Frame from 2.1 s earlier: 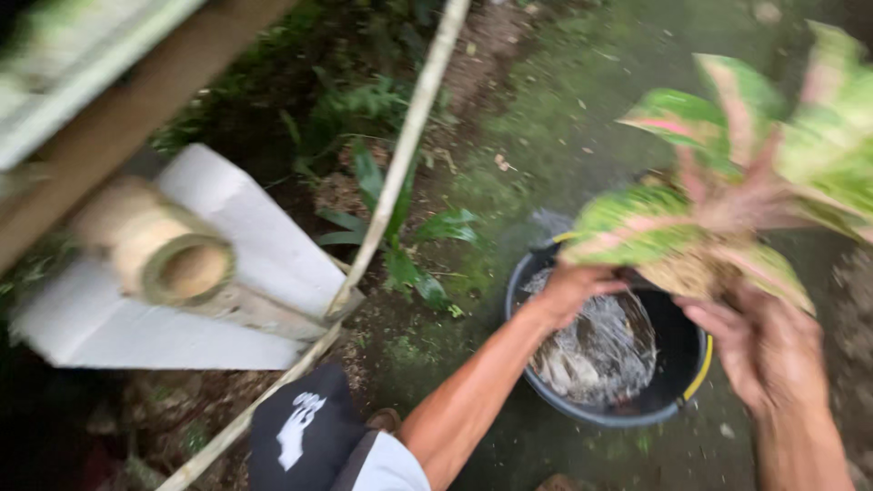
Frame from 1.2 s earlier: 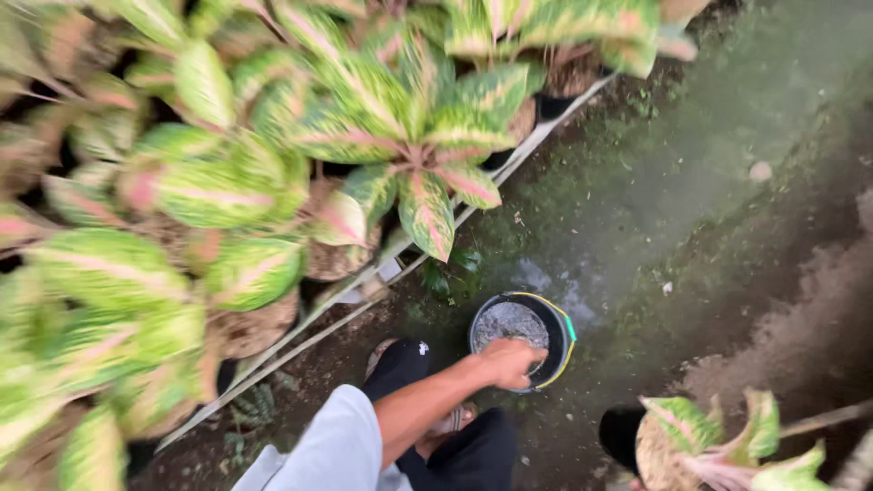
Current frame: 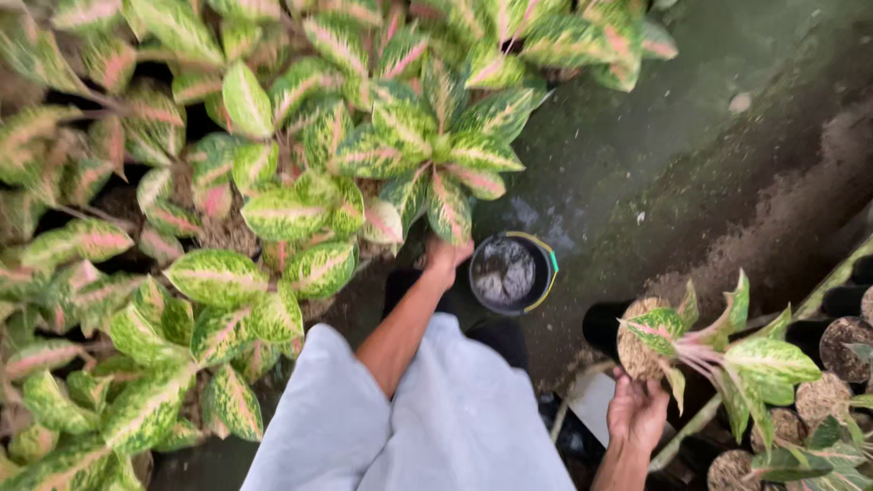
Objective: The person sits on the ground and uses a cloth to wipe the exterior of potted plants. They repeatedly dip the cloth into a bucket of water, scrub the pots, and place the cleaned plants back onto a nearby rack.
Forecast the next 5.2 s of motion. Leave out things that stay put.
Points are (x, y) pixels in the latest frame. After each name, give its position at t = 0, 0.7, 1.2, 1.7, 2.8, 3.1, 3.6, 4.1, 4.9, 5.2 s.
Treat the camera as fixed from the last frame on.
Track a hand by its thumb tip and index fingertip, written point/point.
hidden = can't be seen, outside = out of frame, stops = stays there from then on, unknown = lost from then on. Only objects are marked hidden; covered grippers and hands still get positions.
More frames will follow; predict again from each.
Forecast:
small potted aglaonema with pink stems: (682, 348) (748, 260) (761, 247) (747, 252) (763, 250) (764, 246) (762, 248) (743, 225) (739, 132) (706, 132)
potted aglaonema with pointed speckled leaves: (434, 157) (440, 202) (519, 328) (507, 230) (439, 168) stops
potted aglaonema with broad speckled leaves: (516, 41) (516, 41) (516, 41) (516, 41) (516, 41) (516, 41) (516, 41) (516, 41) (520, 62) (565, 130)
left hand: (463, 232)/(458, 233) (440, 238)/(433, 222) (491, 328)/(497, 310) (474, 263)/(462, 248) (435, 196)/(425, 180) (434, 203)/(427, 189) (450, 380)/(416, 377) (496, 223)/(493, 213) (493, 148)/(483, 146) (515, 205)/(502, 197)
right hand: (656, 378)/(650, 363) (757, 295)/(745, 286) (769, 281)/(758, 266) (758, 287)/(742, 273) (769, 286)/(755, 275) (771, 282)/(759, 271) (772, 283)/(761, 269) (749, 263)/(739, 249) (769, 161)/(748, 156) (724, 155)/(709, 150)

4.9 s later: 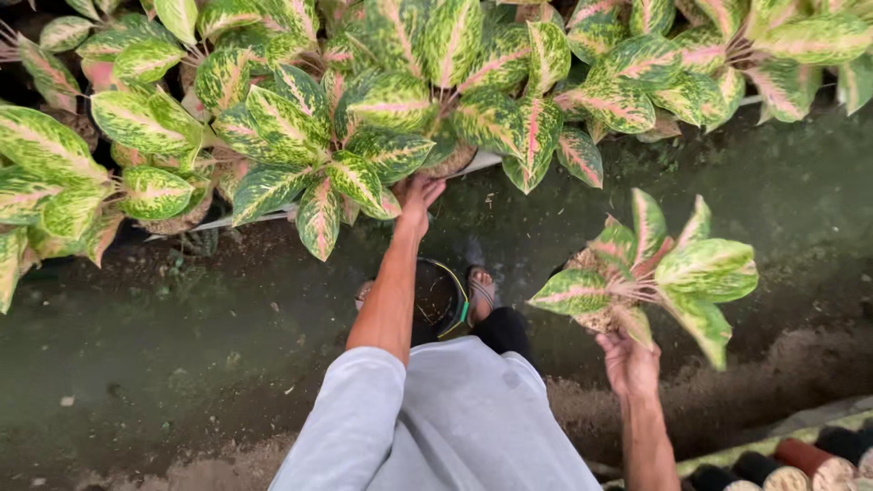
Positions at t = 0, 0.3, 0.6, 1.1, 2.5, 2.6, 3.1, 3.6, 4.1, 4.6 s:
small potted aglaonema with pink stems: (628, 284) (609, 267) (548, 231) (453, 123) (436, 50) (433, 46) (426, 40) (431, 45) (431, 43) (434, 69)
potted aglaonema with broad speckled leaves: (447, 102) (444, 187) (419, 294) (382, 309) (369, 293) (370, 293) (379, 286) (380, 284) (377, 283) (382, 274)
left hand: (422, 171)/(421, 164) (411, 233)/(408, 219) (391, 305)/(395, 290) (356, 328)/(362, 312) (343, 330)/(344, 313) (341, 328)/(342, 313) (348, 321)/(347, 307) (352, 325)/(346, 308) (349, 323)/(340, 306) (351, 317)/(337, 301)
right hand: (633, 324)/(624, 309) (610, 296)/(602, 285) (556, 261)/(549, 251) (466, 152)/(465, 144) (464, 64)/(466, 63) (462, 55)/(474, 51) (415, 97)/(449, 37) (423, 97)/(418, 56) (421, 99)/(436, 50) (431, 101)/(447, 55)

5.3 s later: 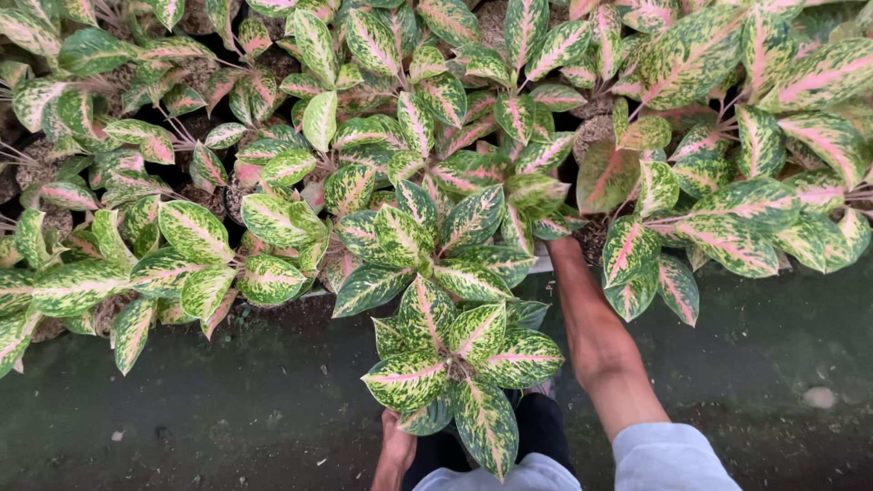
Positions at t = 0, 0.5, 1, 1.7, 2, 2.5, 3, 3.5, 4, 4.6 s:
small potted aglaonema with pink stems: (525, 188) (521, 181) (522, 174) (533, 161) (526, 165) (532, 162) (532, 162) (532, 162) (524, 165) (523, 161)
potted aglaonema with broad speckled leaves: (456, 364) (459, 362) (461, 357) (458, 352) (455, 353) (474, 348) (548, 272) (483, 373) (469, 371) (534, 323)
left hand: (420, 404)/(420, 392) (421, 401)/(423, 392) (416, 393)/(421, 385) (415, 388)/(419, 379) (419, 391)/(417, 380) (434, 386)/(431, 368) (498, 322)/(501, 308) (444, 392)/(443, 373) (436, 410)/(425, 384) (483, 345)/(478, 330)
right hand: (516, 199)/(531, 163) (539, 199)/(554, 164) (590, 185)/(605, 149) (578, 207)/(559, 182) (538, 207)/(537, 191) (535, 293)/(532, 273) (592, 333)/(581, 328) (521, 257)/(523, 240) (500, 241)/(512, 230) (622, 357)/(633, 332)

